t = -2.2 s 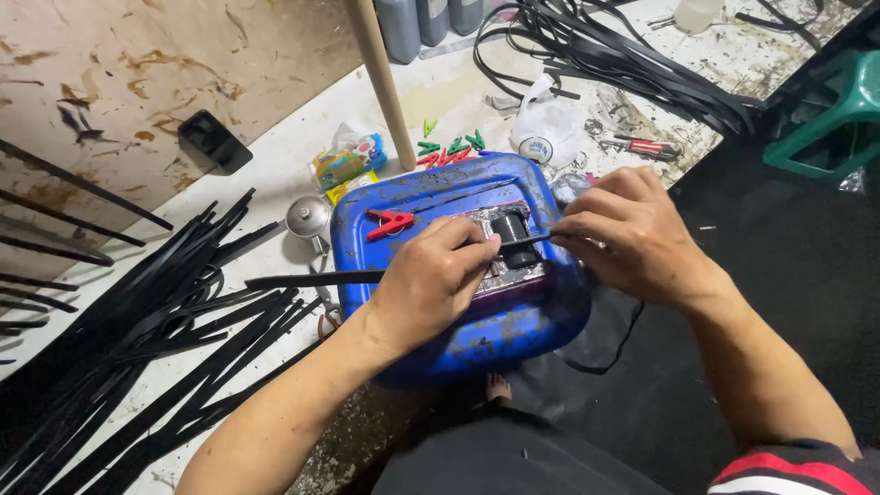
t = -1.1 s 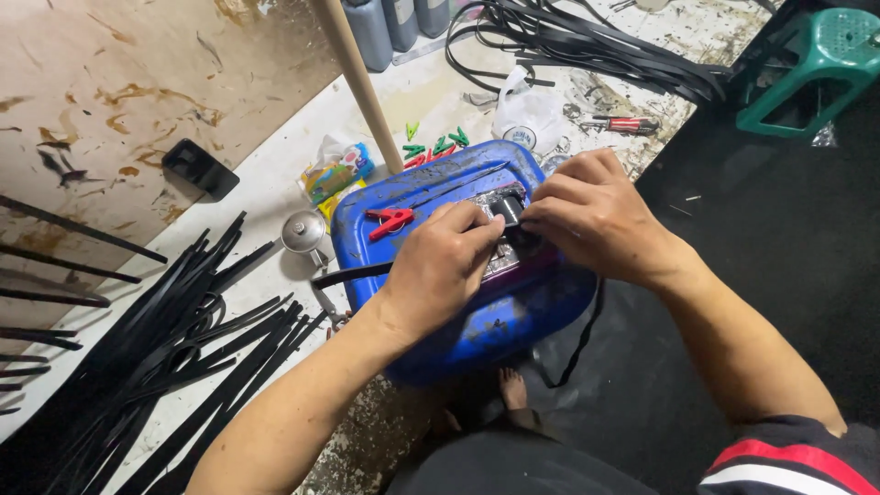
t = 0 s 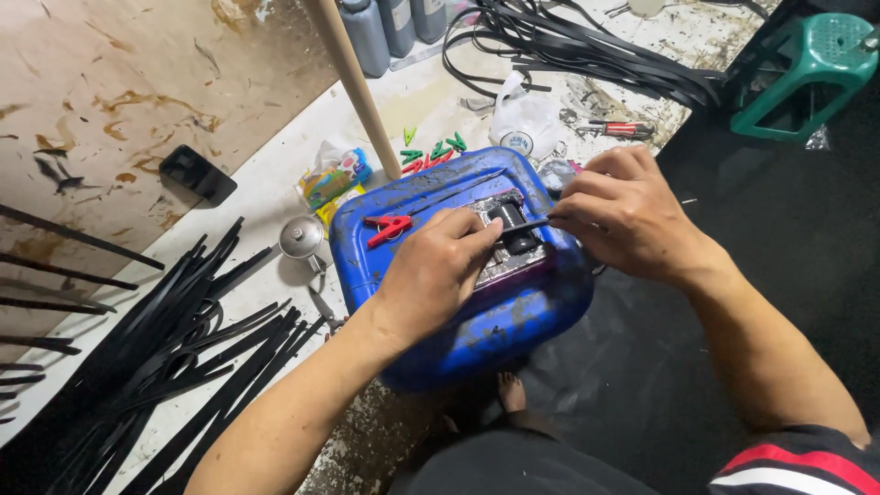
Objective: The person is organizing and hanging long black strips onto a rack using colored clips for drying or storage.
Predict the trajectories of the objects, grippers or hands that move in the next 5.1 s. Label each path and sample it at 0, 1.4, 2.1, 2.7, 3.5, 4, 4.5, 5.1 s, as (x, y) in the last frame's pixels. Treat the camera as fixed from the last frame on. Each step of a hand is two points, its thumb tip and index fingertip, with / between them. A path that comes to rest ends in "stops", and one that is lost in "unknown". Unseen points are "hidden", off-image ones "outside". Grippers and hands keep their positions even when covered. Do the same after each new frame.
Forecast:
long black strip: (529, 226) (572, 206) (599, 195) (636, 314) outside outside outside outside
left hand: (489, 244)/(501, 237) (546, 273)/(538, 202) (552, 267)/(553, 176) (584, 334)/(578, 358) outside outside outside outside
right hand: (552, 216)/(562, 216) (596, 205)/(608, 198) (625, 186)/(646, 185) (652, 303)/(674, 301) outside outside outside outside

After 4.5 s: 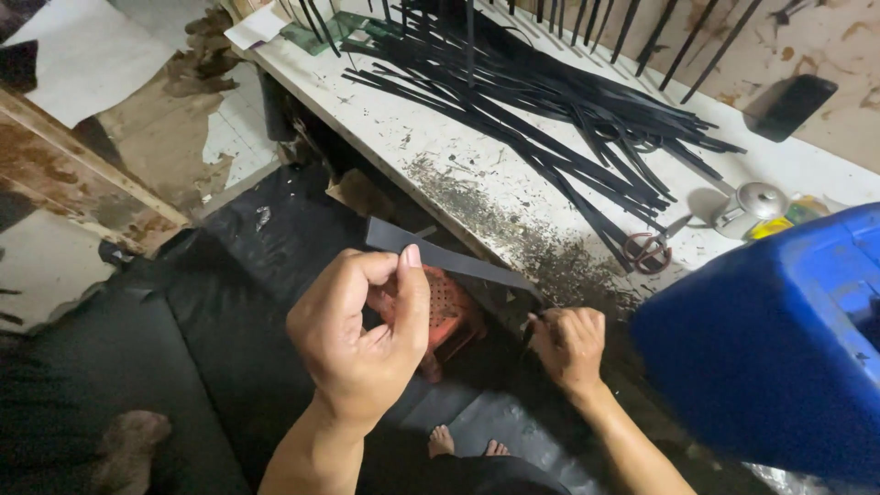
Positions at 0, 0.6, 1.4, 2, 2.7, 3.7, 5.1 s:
long black strip: (525, 286) (534, 127) outside outside outside outside outside
left hand: (410, 252)/(402, 286) (314, 208)/(311, 230) (278, 74)/(285, 95) (273, 25)/(278, 43) outside unknown
right hand: (534, 317)/(547, 322) (544, 184)/(545, 199) outside outside outside unknown

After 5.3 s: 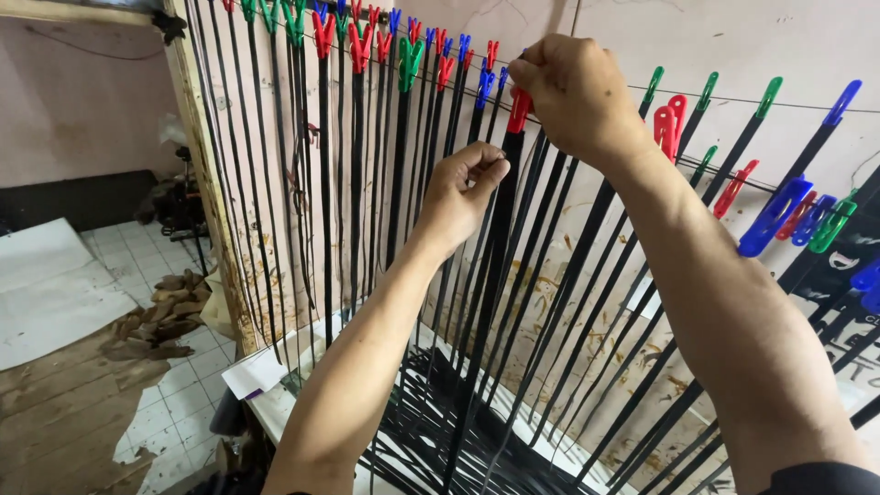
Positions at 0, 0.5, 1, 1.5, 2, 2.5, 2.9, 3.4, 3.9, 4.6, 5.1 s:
long black strip: (483, 316) (471, 311) (449, 292) (436, 291) (435, 300) (458, 199) (458, 199) hidden hidden hidden hidden
large red clip: (520, 107) (516, 114) (482, 95) (466, 93) (468, 97) (483, 106) (483, 106) hidden hidden hidden hidden
left hand: (507, 170)/(507, 168) (497, 166)/(503, 157) (464, 165)/(469, 143) (450, 169)/(451, 142) (457, 173)/(454, 145) (470, 235)/(464, 186) (509, 368)/(523, 330) (539, 420)/(550, 377) (552, 442)/(561, 402) outside outside
right hand: (514, 65)/(521, 88) (504, 74)/(532, 108) (481, 52)/(516, 101) (461, 52)/(493, 96) (466, 64)/(500, 92) (486, 135)/(486, 108) (539, 331)/(536, 313) (577, 400)/(580, 387) (602, 424)/(606, 410) outside outside

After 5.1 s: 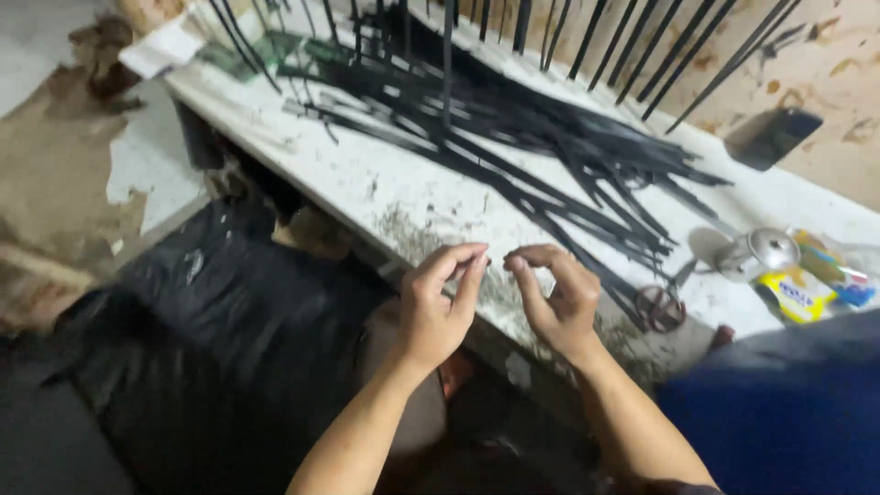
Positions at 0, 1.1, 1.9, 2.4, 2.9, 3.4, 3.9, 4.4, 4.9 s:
long black strip: hidden hidden hidden hidden (580, 176) (603, 166) outside outside outside
orange plastic stool: (454, 371) (422, 384) (412, 390) (404, 395) stops
left hand: (481, 258)/(487, 247) (405, 262)/(414, 240) (404, 257)/(409, 237) (447, 274)/(454, 264) (590, 214)/(591, 218) (608, 190)/(606, 198) (636, 223)/(636, 229) (696, 252)/(711, 246) (785, 287)/(813, 288)
right hand: (515, 256)/(513, 259) (427, 377)/(439, 371) unknown

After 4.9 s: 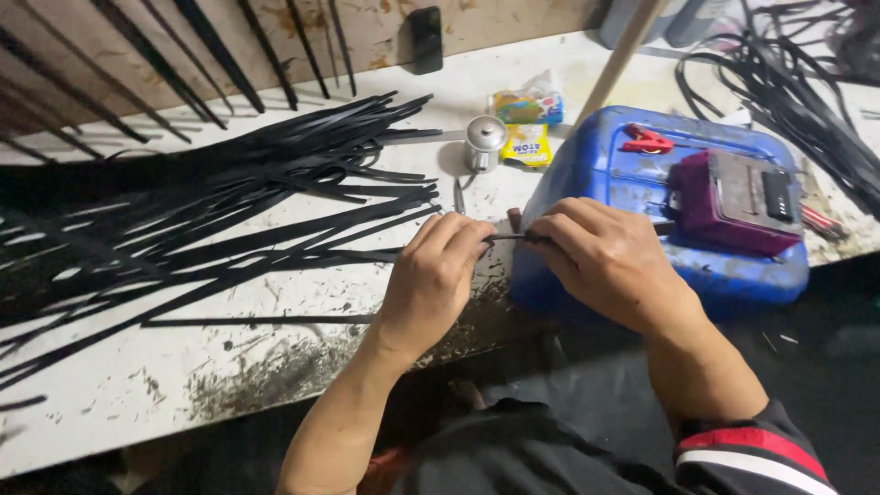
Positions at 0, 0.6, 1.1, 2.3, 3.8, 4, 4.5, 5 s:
long black strip: (360, 319) outside outside outside outside outside outside outside
left hand: (482, 245)/(495, 234) (618, 197)/(611, 210) (722, 171)/(722, 171) (711, 172)/(720, 171) (751, 187)/(736, 194) (755, 187)/(739, 196) (761, 185)/(757, 187) (755, 187)/(744, 196)
right hand: (539, 237)/(540, 234) (724, 201)/(726, 200) (802, 177)/(787, 179) (770, 180)/(765, 186) (812, 180)/(789, 190) (826, 186)/(806, 197) (823, 197)/(813, 197) (824, 196)/(807, 204)

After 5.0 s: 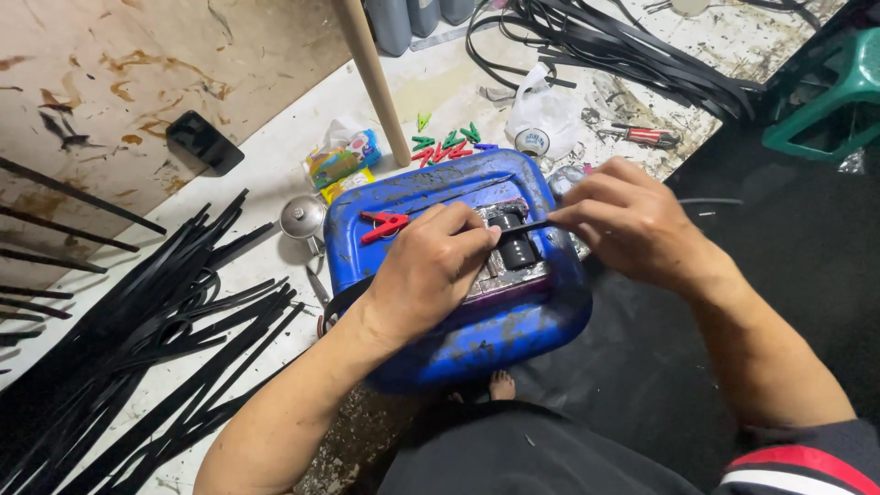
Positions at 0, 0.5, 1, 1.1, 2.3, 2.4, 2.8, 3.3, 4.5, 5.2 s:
long black strip: (355, 290) (508, 230) (516, 229) (522, 228) (514, 236) (526, 232) (515, 237) (524, 235) (510, 237) (539, 234)
right hand: (560, 219)/(555, 226) (563, 219)/(560, 225) (565, 221)/(563, 226) (581, 219)/(581, 224) (534, 227)/(538, 232) (562, 225)/(566, 229) (536, 229)/(545, 235) (553, 229)/(562, 232) (531, 232)/(536, 231) (570, 228)/(576, 226)

